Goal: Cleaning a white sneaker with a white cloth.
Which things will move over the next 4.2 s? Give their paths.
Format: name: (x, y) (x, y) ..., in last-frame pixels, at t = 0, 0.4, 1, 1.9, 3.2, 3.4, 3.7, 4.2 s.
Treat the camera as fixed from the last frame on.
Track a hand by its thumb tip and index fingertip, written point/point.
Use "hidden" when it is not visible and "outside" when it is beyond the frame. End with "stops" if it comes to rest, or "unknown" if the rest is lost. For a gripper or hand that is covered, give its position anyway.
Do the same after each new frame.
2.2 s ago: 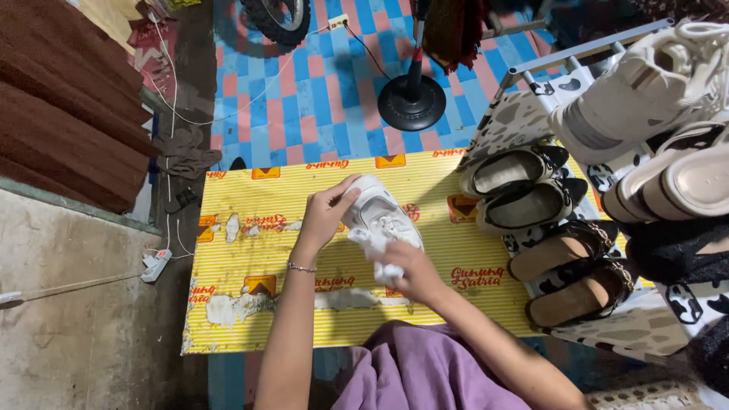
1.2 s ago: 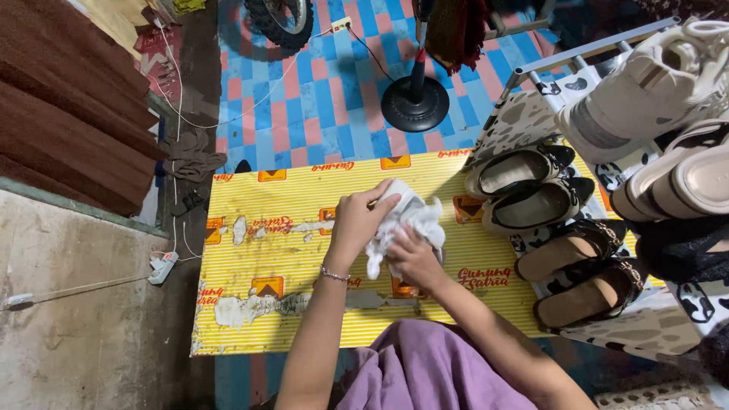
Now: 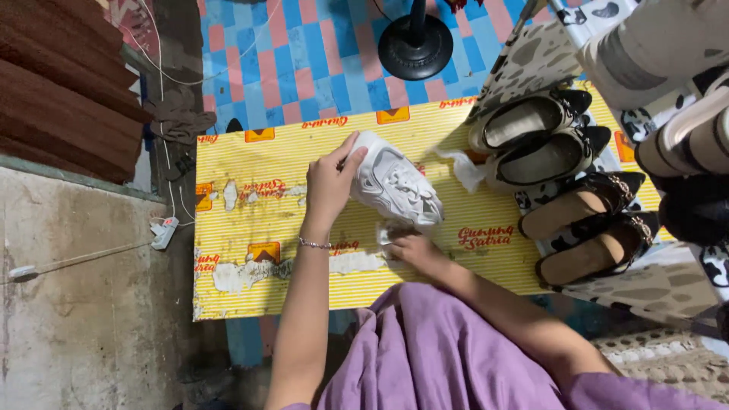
white sneaker: (395, 184) (396, 186) (407, 208) (413, 209) (392, 197) (397, 189) (407, 184) (399, 193)
crumpled white cloth: (390, 239) (453, 170) (469, 162) (450, 169) (418, 189) (439, 180) (410, 202) (442, 185)
left hand: (365, 153)/(357, 137) (367, 157)/(361, 137) (388, 194)/(391, 169) (394, 200)/(400, 180) (361, 183)/(359, 169) (369, 165)/(361, 150) (388, 189)/(375, 163) (392, 190)/(373, 163)
right hand: (396, 255)/(385, 246) (442, 211)/(419, 196) (452, 176)/(448, 165) (456, 189)/(448, 157) (432, 196)/(427, 180) (447, 190)/(440, 175) (408, 210)/(407, 180) (435, 202)/(436, 185)

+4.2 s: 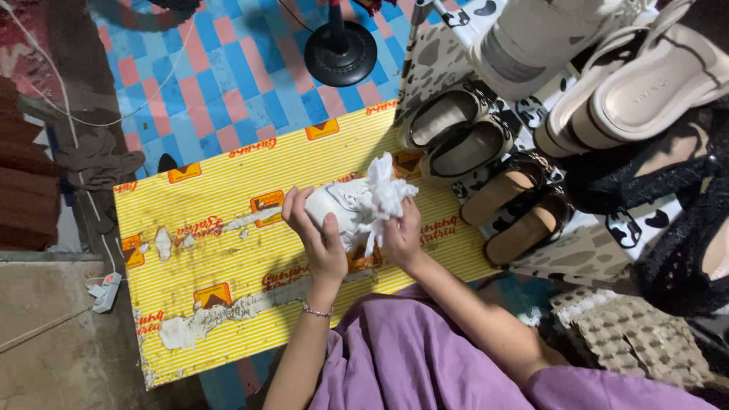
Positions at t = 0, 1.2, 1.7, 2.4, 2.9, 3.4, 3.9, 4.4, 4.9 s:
white sneaker: (342, 212) (332, 202) (348, 218) (358, 227) (344, 243) (340, 250) (362, 240) (380, 223) (370, 232)
crumpled white cloth: (385, 194) (371, 211) (409, 160) (382, 193) (355, 223) (380, 216) (408, 209) (430, 183) (368, 189)
left hand: (329, 213)/(307, 189) (332, 204)/(278, 191) (335, 240)/(302, 202) (339, 251)/(324, 207) (341, 261)/(338, 218) (303, 266)/(301, 235) (340, 254)/(341, 206) (400, 230)/(377, 200) (374, 248)/(355, 209)
right hand: (382, 212)/(380, 195) (377, 221)/(378, 196) (415, 157)/(417, 140) (386, 187)/(378, 187) (364, 235)/(348, 214) (380, 230)/(379, 222) (389, 219)/(384, 197) (431, 211)/(438, 170) (379, 206)/(366, 187)

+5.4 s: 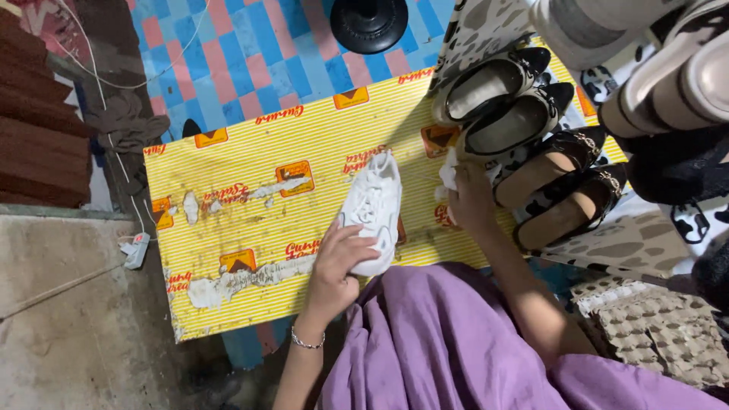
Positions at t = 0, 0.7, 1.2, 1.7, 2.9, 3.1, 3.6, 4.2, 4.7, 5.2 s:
white sneaker: (371, 212) (383, 189) (390, 197) (363, 200) (354, 216) stops
crumpled white cloth: (450, 177) (424, 155) (395, 196) (377, 190) (395, 233) (384, 235) (385, 228) (373, 205) (387, 160) (373, 186)
left hand: (345, 270)/(369, 251) (382, 256)/(395, 245) (397, 187)/(391, 167) (361, 187)/(346, 189) (346, 205)/(331, 218) (345, 207)/(330, 220) (345, 208)/(335, 209) (344, 216)/(339, 214) (349, 201)/(334, 213) (350, 203)/(336, 211)
right hand: (454, 185)/(456, 175) (420, 175)/(419, 152) (401, 217)/(395, 198) (388, 215)/(382, 192) (420, 263)/(408, 253) (400, 255)/(388, 241) (409, 251)/(396, 244) (397, 225)/(385, 215) (396, 174)/(389, 153) (372, 194)/(378, 192)

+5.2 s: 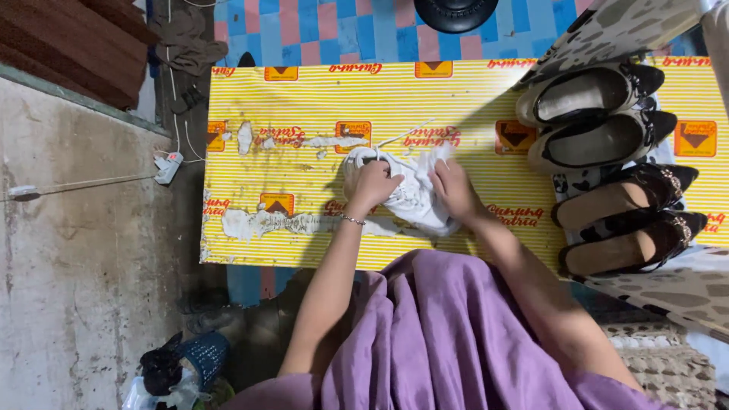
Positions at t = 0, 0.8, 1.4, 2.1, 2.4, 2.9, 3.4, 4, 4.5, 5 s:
white sneaker: (403, 191) (421, 225) (419, 211) (416, 212) (415, 214) (412, 214) (418, 216) (424, 211) (429, 205) (467, 209)
crumpled white cloth: (433, 166) (439, 181) (412, 141) (420, 144) (409, 156) (408, 174) (410, 166) (443, 129) (471, 157) (469, 161)
left hand: (405, 177)/(388, 182) (415, 189)/(417, 185) (421, 194)/(405, 179) (400, 186)/(402, 185) (399, 187)/(401, 186) (396, 194)/(396, 186) (400, 189)/(402, 192) (408, 205)/(403, 182) (458, 210)/(408, 151) (468, 241)/(446, 176)
right hand: (430, 173)/(436, 173) (427, 208)/(425, 191) (410, 144)/(422, 144) (414, 155)/(427, 141) (410, 168)/(417, 155) (409, 192)/(412, 180) (414, 176)/(421, 168) (442, 141)/(441, 130) (462, 172)/(471, 157) (470, 193)/(467, 154)

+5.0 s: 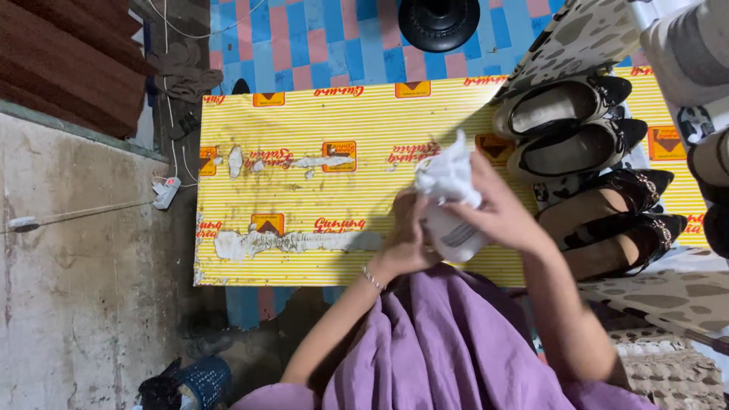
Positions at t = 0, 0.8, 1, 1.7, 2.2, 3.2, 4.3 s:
white sneaker: (450, 222) (407, 230) (398, 216) (399, 201) (403, 205) (415, 207) (393, 206)
crumpled white cloth: (448, 175) (456, 175) (473, 150) (493, 184) (493, 208) (410, 180) (405, 186)
left hand: (455, 253)/(428, 191) (406, 275)/(378, 217) (393, 255)/(418, 233) (414, 250)/(428, 238) (434, 210)/(433, 196) (413, 231)/(385, 196) (398, 225)/(357, 202)
right hand: (451, 206)/(445, 169) (441, 172)/(436, 164) (460, 166)/(461, 146) (470, 204)/(480, 184) (496, 205)/(493, 195) (423, 202)/(419, 182) (419, 208)/(412, 198)

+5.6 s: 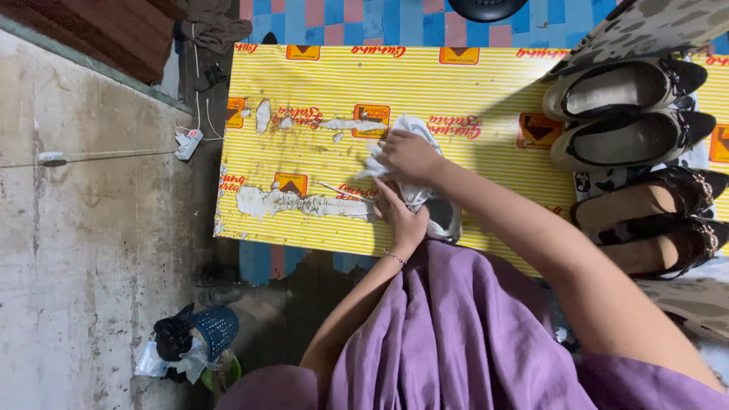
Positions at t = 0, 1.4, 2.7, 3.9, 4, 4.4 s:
white sneaker: (424, 182) (429, 178) (436, 180) (438, 184) (440, 185) (445, 188)
crumpled white cloth: (385, 154) (424, 165) (460, 227) (396, 187) (392, 185) (454, 113)
left hand: (423, 203)/(374, 178) (431, 201)/(402, 173) (421, 187)/(416, 184) (449, 253)/(448, 241) (456, 251)/(456, 238) (456, 252)/(463, 235)
right hand: (390, 178)/(388, 166) (432, 178)/(434, 153) (488, 249)/(469, 232) (410, 197)/(409, 193) (407, 172)/(396, 171) (452, 115)/(449, 107)

